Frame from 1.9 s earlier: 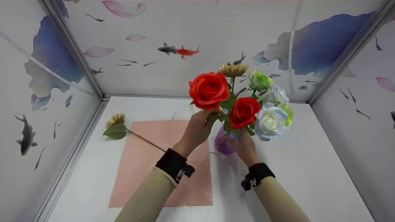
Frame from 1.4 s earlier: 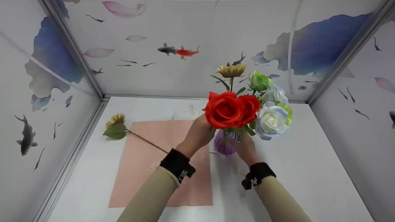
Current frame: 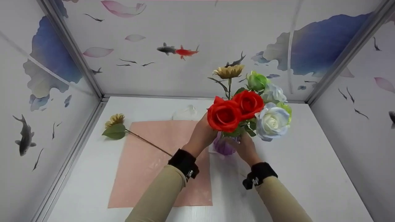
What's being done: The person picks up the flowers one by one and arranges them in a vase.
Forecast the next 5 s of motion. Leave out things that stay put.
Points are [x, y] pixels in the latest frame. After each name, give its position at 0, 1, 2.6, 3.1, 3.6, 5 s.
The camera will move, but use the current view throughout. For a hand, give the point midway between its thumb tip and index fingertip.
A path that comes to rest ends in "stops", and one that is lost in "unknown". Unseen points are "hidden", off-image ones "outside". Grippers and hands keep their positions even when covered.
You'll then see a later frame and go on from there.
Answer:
red rose: [225, 117] [237, 124] [238, 135] stops
pale yellow sunflower: [127, 130] [127, 130] [127, 130] [127, 130] [126, 134] [128, 97]
left hand: [225, 119] [230, 122] [170, 129] [155, 137] [155, 147] [156, 119]
right hand: [232, 132] [231, 132] [235, 137] [239, 142] stops

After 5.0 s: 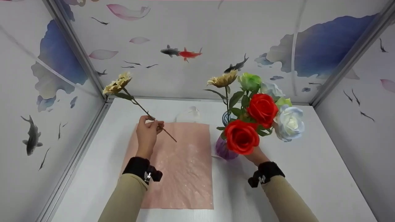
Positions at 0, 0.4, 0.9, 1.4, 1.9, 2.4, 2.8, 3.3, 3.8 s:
pale yellow sunflower: [131, 99] [142, 85] [156, 82] [151, 78] [158, 77] [176, 82] [190, 86] [205, 98] [207, 111]
left hand: [160, 121] [173, 112] [191, 108] [192, 101] [200, 99] [212, 105] [219, 112] [226, 120] [228, 119]

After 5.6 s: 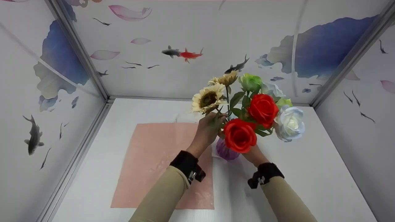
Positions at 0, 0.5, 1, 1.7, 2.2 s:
left hand: [228, 119] [224, 121] [225, 123] [207, 126] unknown
right hand: [238, 142] [238, 142] [236, 140] [232, 134] unknown

